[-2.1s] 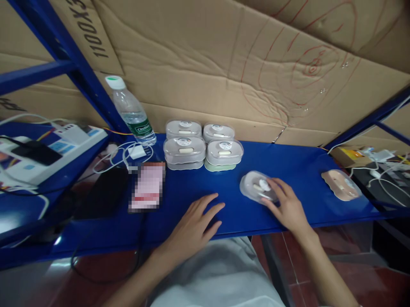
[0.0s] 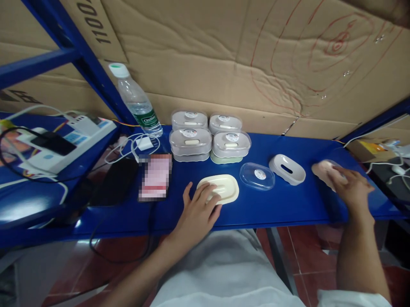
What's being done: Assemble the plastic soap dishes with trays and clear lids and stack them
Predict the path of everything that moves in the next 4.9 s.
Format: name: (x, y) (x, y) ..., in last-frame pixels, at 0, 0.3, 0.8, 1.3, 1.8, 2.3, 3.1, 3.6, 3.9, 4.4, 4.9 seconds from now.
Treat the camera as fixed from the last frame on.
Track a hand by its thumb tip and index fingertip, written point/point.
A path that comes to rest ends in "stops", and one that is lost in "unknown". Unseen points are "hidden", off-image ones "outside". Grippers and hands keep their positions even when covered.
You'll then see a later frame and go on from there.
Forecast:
gray slotted soap dish: (287, 169) (287, 169) (287, 169) (287, 169) (287, 169) (287, 169) (275, 179) (237, 184) (212, 182) (212, 186) (215, 187)
cream oval tray: (218, 189) (217, 190) (214, 187) (208, 189) (207, 187) (204, 185) (207, 192) (212, 190) (213, 189) (216, 187) (217, 188)
peach slotted soap dish: (331, 174) (283, 157) (273, 155) (267, 155) (260, 155) (286, 157) (293, 159) stops
clear lid with sticker: (332, 171) (285, 153) (270, 141) stops
left hand: (218, 204)/(221, 202) (218, 203)/(222, 201) (217, 203)/(224, 198) (219, 203)/(225, 197) (219, 204)/(225, 197) (211, 197)/(214, 193) (204, 217)/(208, 197) (208, 207)/(206, 181) (208, 205)/(213, 186) (206, 203)/(211, 196) (210, 205)/(212, 197)
right hand: (331, 174)/(333, 168) (289, 153)/(284, 147) (271, 161)/(269, 156) (258, 159)/(263, 159) (264, 152)/(261, 152) (282, 150)/(279, 151) (274, 194)/(271, 182) (244, 205)/(237, 195) (217, 205)/(207, 197) (235, 203)/(220, 194) (231, 206)/(220, 199)

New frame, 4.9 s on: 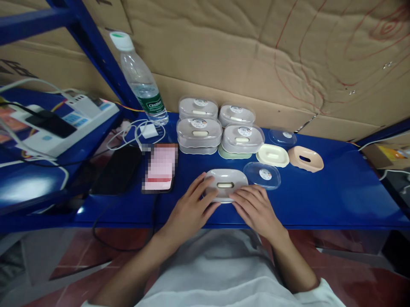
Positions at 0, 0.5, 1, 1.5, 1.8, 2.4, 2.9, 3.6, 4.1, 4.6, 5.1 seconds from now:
gray slotted soap dish: (225, 185) (226, 185) (228, 192) (227, 191) (226, 177) (200, 101) stops
clear lid with sticker: (262, 176) (260, 177) (237, 185) (229, 187) (229, 173) (202, 93) stops
peach slotted soap dish: (306, 159) (306, 159) (306, 159) (306, 159) (306, 159) (306, 159) (306, 159) (250, 194) (237, 191) (240, 194) (240, 195)
clear lid with sticker: (283, 137) (283, 137) (283, 137) (283, 137) (283, 137) (283, 137) (283, 137) (283, 137) (281, 136) (275, 172) (275, 175)
cream oval tray: (272, 155) (272, 155) (272, 155) (272, 155) (272, 155) (275, 154) (263, 175) (250, 204) (238, 192) (241, 195) (240, 196)
left hand: (217, 202)/(219, 194) (217, 201)/(218, 194) (218, 205)/(217, 177) (217, 205)/(218, 179) (212, 190)/(208, 160) (196, 109)/(187, 81) (208, 202)/(221, 187) (234, 210)/(246, 198) (225, 206)/(230, 195) (226, 208)/(227, 182) (227, 210)/(227, 181)
right hand: (238, 204)/(228, 197) (255, 196)/(256, 178) (247, 202)/(246, 184) (235, 211)/(235, 189) (267, 197)/(285, 175) (271, 180)/(274, 161) (279, 184)/(272, 176) (256, 213)/(248, 204) (277, 144)/(279, 134) (273, 183)/(271, 168) (273, 187)/(278, 178)

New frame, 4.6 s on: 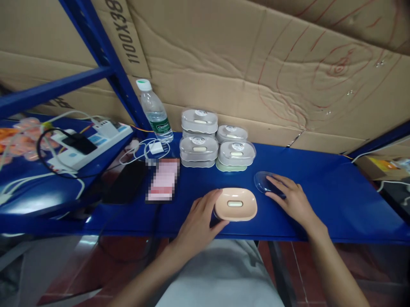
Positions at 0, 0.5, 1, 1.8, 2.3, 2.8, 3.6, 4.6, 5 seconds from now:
peach slotted soap dish: (235, 205) (235, 205) (233, 208) (259, 145) (235, 129) stops
clear lid with sticker: (268, 183) (267, 185) (234, 204) (259, 141) (235, 125) stops
cream oval tray: (235, 204) (235, 205) (232, 207) (259, 146) hidden hidden hidden hidden hidden
gray slotted soap dish: (236, 153) (236, 153) (236, 153) (236, 153) (236, 153) (236, 153) (237, 157) (232, 201) (232, 202)
clear lid with sticker: (238, 148) (238, 148) (238, 148) (238, 148) (238, 148) (238, 148) (238, 152) (265, 170) (258, 149)
cream oval tray: (236, 154) (236, 154) (236, 154) (236, 154) (236, 154) (236, 154) (237, 157) (231, 201) (229, 202)
right hand: (267, 194)/(265, 180) (266, 197)/(270, 188) (245, 225)/(233, 218) (260, 163)/(265, 137) (235, 139)/(236, 120) (238, 138)/(242, 115) (245, 168)/(244, 151) (270, 180)/(273, 169) (233, 223)/(226, 206)

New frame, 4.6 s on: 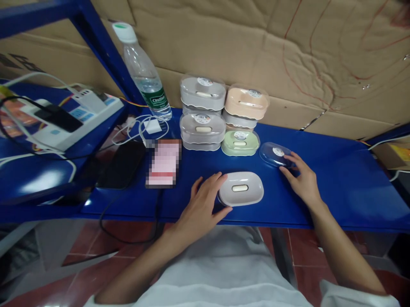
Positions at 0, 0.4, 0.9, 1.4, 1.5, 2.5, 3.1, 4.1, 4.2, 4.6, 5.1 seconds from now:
gray slotted soap dish: (241, 188) (241, 191) (276, 172) (290, 150) stops
clear lid with sticker: (276, 155) (272, 131) stops
cream oval tray: (240, 188) (238, 190) (247, 196) (252, 198) (270, 185) (291, 174) stops
green slotted soap dish: (240, 143) (240, 143) (240, 143) (240, 143) (240, 143) (236, 165) (246, 206) (232, 183) (233, 183) (234, 190) (279, 212)
clear lid with sticker: (241, 137) (241, 137) (241, 137) (241, 137) (241, 137) (237, 158) (347, 157) (305, 136) stops
cream oval tray: (240, 144) (240, 144) (240, 144) (240, 144) (240, 144) (237, 164) (244, 203) (286, 209) (308, 208) (321, 167) (361, 163)
left hand: (228, 206)/(227, 177) (229, 206)/(226, 178) (225, 206)/(236, 193) (227, 209)/(234, 204) (226, 210)/(234, 204) (225, 207)/(233, 198) (232, 218)/(236, 217) (214, 194)/(217, 189) (214, 195)/(218, 189) (221, 198)/(226, 193) (222, 200)/(230, 185)
right hand: (281, 166)/(285, 154) (241, 211)/(233, 193) (277, 184)/(273, 174) (251, 215)/(243, 200) (266, 200)/(259, 189) (247, 175)/(238, 160) (354, 173)/(357, 160) (286, 225)/(280, 216) (306, 226)/(301, 218) (316, 176)/(313, 164) (287, 229)/(277, 218)

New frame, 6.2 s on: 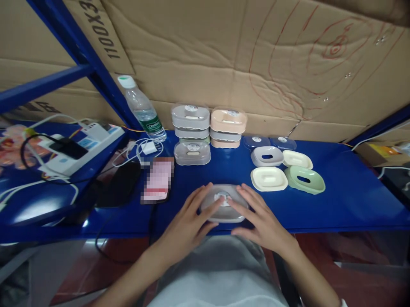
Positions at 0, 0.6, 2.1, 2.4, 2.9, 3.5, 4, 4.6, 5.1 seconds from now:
gray slotted soap dish: (224, 205) (227, 205) (268, 147) stops
cream oval tray: hidden (227, 204) (252, 173) (287, 162) (289, 143) (293, 153) stops
gray slotted soap dish: (192, 153) (192, 153) (192, 153) (192, 153) (199, 162) (218, 186) (212, 193) (228, 168) (224, 167)
clear lid with sticker: (192, 148) (192, 148) (192, 148) (192, 148) (201, 157) (218, 177) (207, 164) stops
cream oval tray: (193, 153) (193, 153) (193, 153) (193, 153) (205, 168) (221, 188) (226, 208) (218, 195) (229, 204)
left hand: (210, 218)/(224, 199) (218, 219)/(226, 210) (218, 203)/(224, 189) (208, 190)/(211, 175) (207, 178)/(214, 163) (218, 201)/(215, 179) (218, 207)/(226, 201) (224, 213)/(227, 202) (227, 222)/(229, 218)

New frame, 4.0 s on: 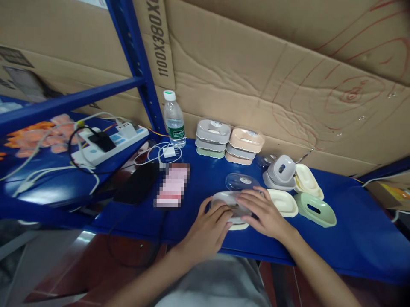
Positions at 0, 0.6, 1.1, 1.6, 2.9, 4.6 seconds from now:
gray slotted soap dish: (231, 207) (246, 185) (238, 182) (237, 181) (234, 188) (282, 170)
cream oval tray: (238, 225) (231, 210) (240, 222) (240, 222) (230, 210) (236, 212)
left hand: (230, 223)/(237, 217) (234, 230)/(238, 218) (236, 240)/(238, 236) (237, 241)/(238, 236) (227, 221)/(233, 214) (232, 226)/(233, 226)
right hand: (242, 215)/(236, 198) (252, 202)/(250, 192) (248, 196)/(241, 187) (238, 200)/(239, 172) (244, 212)/(240, 194) unknown

